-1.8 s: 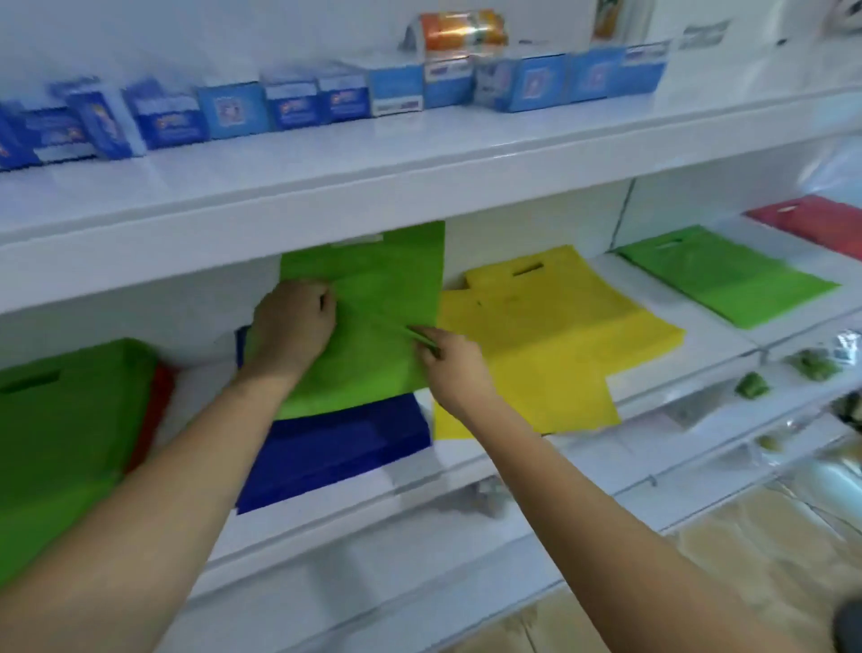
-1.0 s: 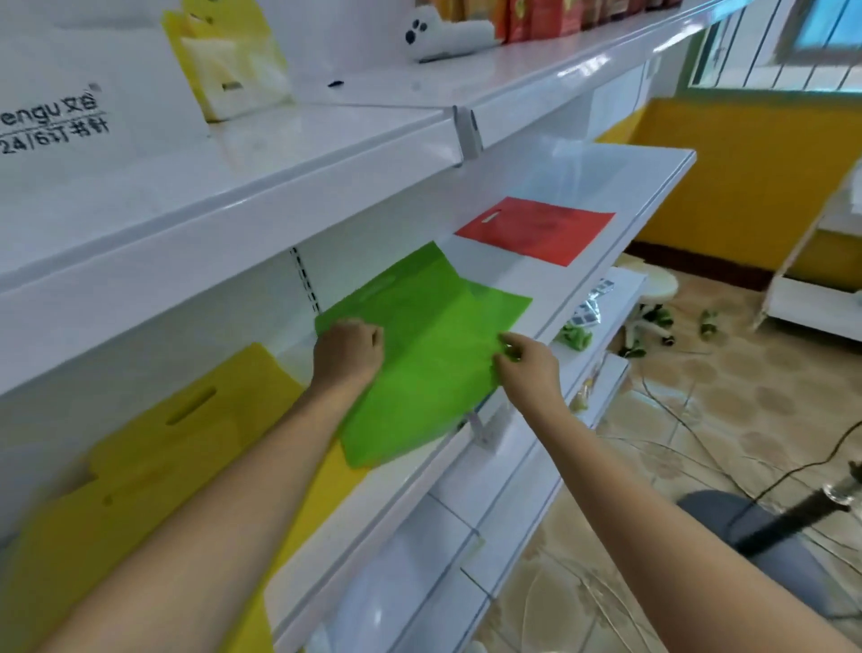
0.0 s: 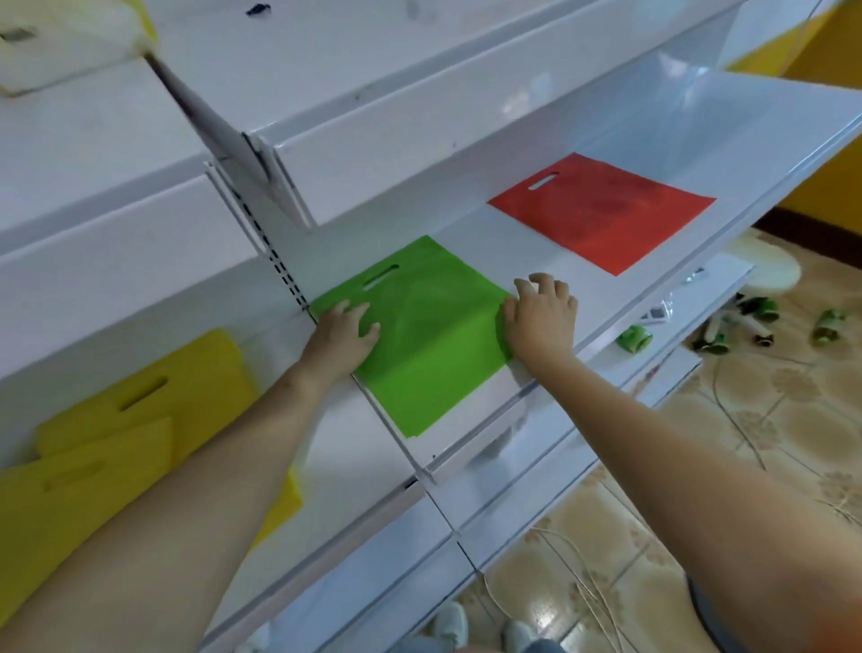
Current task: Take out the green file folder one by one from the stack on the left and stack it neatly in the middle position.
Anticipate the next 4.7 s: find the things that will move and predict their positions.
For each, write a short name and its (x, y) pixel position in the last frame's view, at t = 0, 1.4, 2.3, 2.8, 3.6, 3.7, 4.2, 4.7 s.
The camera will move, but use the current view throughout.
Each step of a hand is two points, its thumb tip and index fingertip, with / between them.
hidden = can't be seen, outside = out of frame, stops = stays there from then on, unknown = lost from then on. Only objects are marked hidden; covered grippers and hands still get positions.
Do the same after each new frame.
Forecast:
green file folder bag: (420, 331) hidden hidden hidden (192, 596) (192, 596) hidden hidden
green file folder bag: hidden hidden outside hidden (79, 549) (252, 479) (431, 345) (415, 362)
left hand: (377, 325)/(363, 303) outside outside outside (150, 510)/(161, 493) (253, 456)/(264, 436) (390, 376)/(365, 367) (402, 407)/(377, 383)
right hand: (514, 299)/(520, 288) outside outside outside (297, 321)/(326, 328) (374, 311)/(388, 321) (501, 290)/(495, 273) (452, 299)/(469, 277)

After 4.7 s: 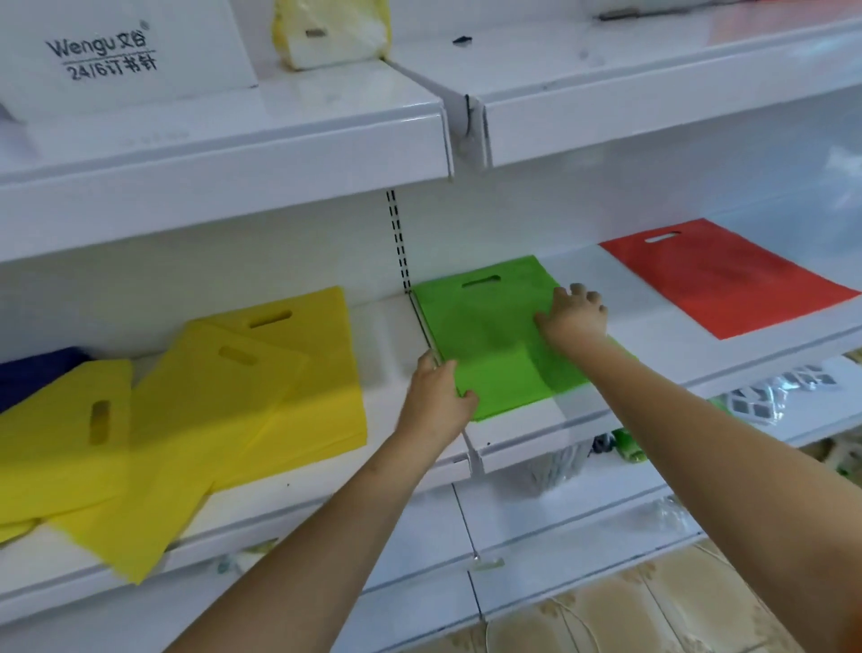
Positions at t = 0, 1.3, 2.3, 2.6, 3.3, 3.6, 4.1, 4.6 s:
green file folder bag: (501, 337) hidden hidden hidden (421, 302) (421, 302) hidden hidden
green file folder bag: outside outside outside outside (239, 349) (405, 340) (515, 348) (506, 339)
left hand: (471, 389)/(453, 364) outside outside outside (182, 388)/(166, 394) (363, 361)/(351, 365) (523, 400)/(472, 355) (535, 395)/(486, 344)
right hand: (541, 314)/(562, 300) outside outside outside (301, 283)/(308, 263) (452, 293)/(451, 288) (555, 276)/(551, 275) (537, 281)/(536, 276)

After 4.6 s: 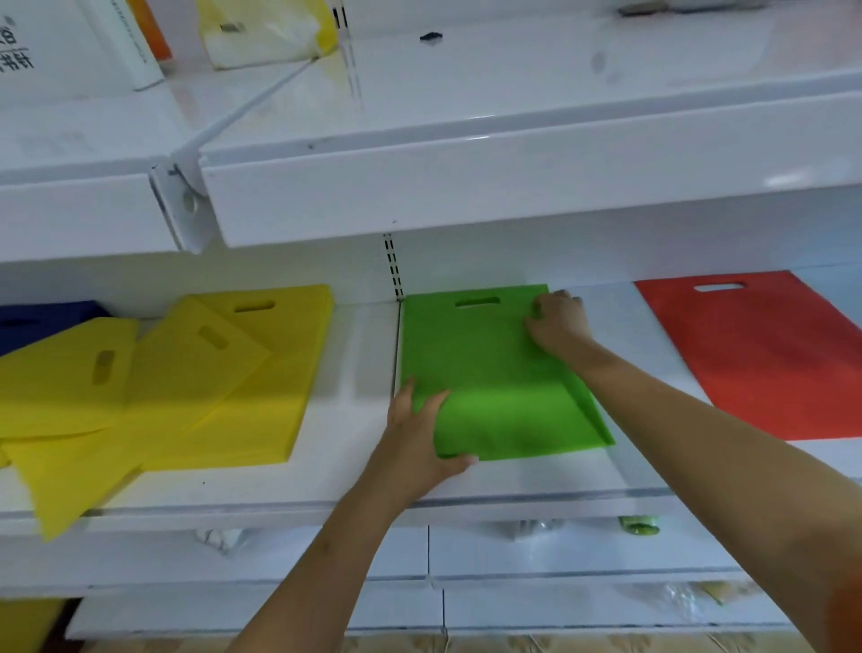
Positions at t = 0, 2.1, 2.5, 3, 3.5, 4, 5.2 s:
green file folder bag: (496, 373) hidden hidden (518, 324) (518, 324) (518, 324) hidden
green file folder bag: outside outside outside outside (210, 385) (410, 386) (317, 353)
left hand: (478, 456)/(446, 382) outside outside outside (86, 407)/(112, 374) (350, 387)/(358, 360) (408, 416)/(390, 368)
right hand: (537, 318)/(542, 310) outside outside outside (269, 347)/(292, 331) (520, 352)/(528, 333) (457, 291)/(468, 271)

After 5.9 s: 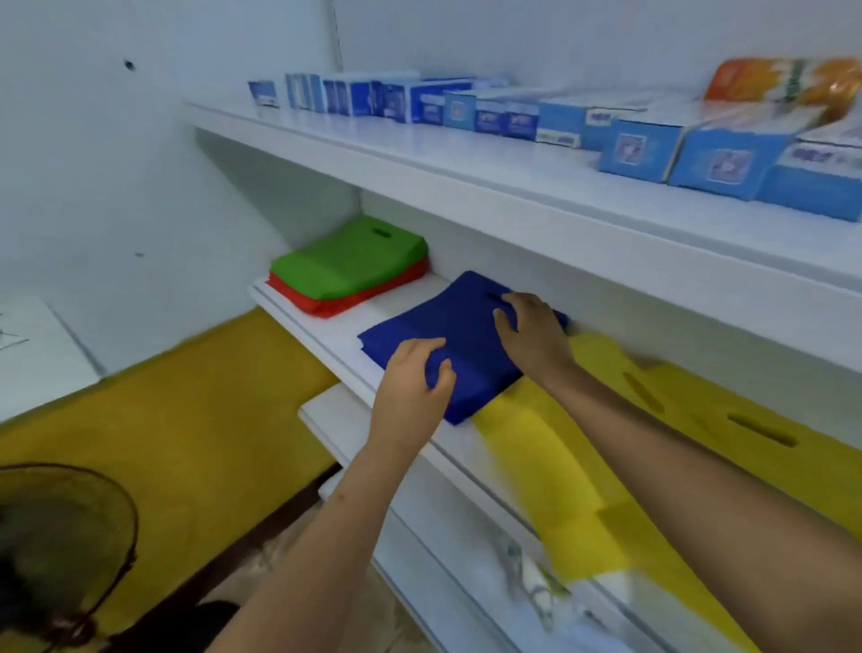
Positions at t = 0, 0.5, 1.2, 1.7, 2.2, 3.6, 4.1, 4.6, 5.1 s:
green file folder bag: (350, 257) (350, 257) (350, 257) (359, 274) (527, 344) outside outside outside outside
left hand: (446, 364)/(443, 341) (317, 302)/(312, 291) (302, 263)/(288, 244) (309, 244)/(312, 238) (468, 321)/(477, 304) outside outside outside (482, 415)/(463, 367)
right hand: (499, 311)/(507, 297) (386, 267)/(398, 267) (376, 266)/(405, 241) (386, 260)/(392, 251) (593, 348)/(607, 327) outside outside outside (506, 309)/(524, 291)

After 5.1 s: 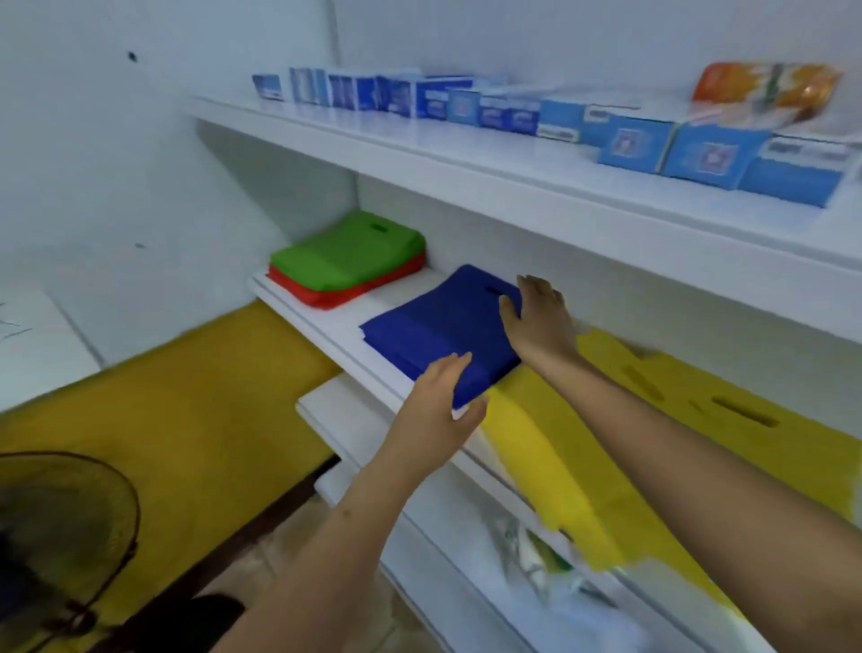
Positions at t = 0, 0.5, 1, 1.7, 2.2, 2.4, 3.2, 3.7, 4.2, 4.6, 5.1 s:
green file folder bag: (347, 250) (347, 250) (347, 250) (378, 260) (529, 359) (597, 403) outside outside outside outside outside
left hand: (485, 395)/(466, 350) (325, 296)/(314, 279) (300, 258)/(284, 240) (343, 254)/(350, 249) (480, 340)/(489, 337) (549, 391)/(557, 388) outside outside outside outside (413, 418)/(402, 370)
right hand: (505, 297)/(522, 279) (366, 253)/(385, 243) (377, 257)/(400, 236) (414, 262)/(419, 252) (595, 404)/(603, 395) (675, 447)/(682, 439) outside outside outside outside (460, 321)/(476, 302)

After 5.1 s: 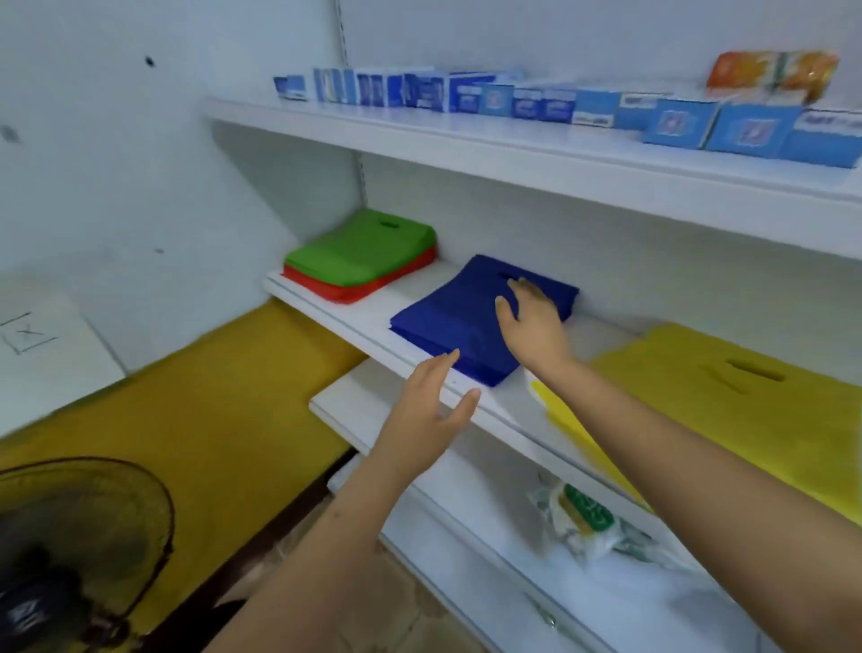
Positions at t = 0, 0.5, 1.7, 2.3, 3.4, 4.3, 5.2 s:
green file folder bag: (361, 246) (361, 246) (338, 230) (576, 362) outside outside outside
left hand: (474, 389)/(455, 348) (345, 286)/(334, 268) (322, 236)/(325, 220) (535, 377)/(554, 355) outside outside (717, 360)/(732, 349)
right hand: (501, 300)/(512, 283) (376, 243)/(387, 239) (395, 244)/(398, 249) (650, 423)/(659, 418) outside outside (669, 356)/(666, 337)

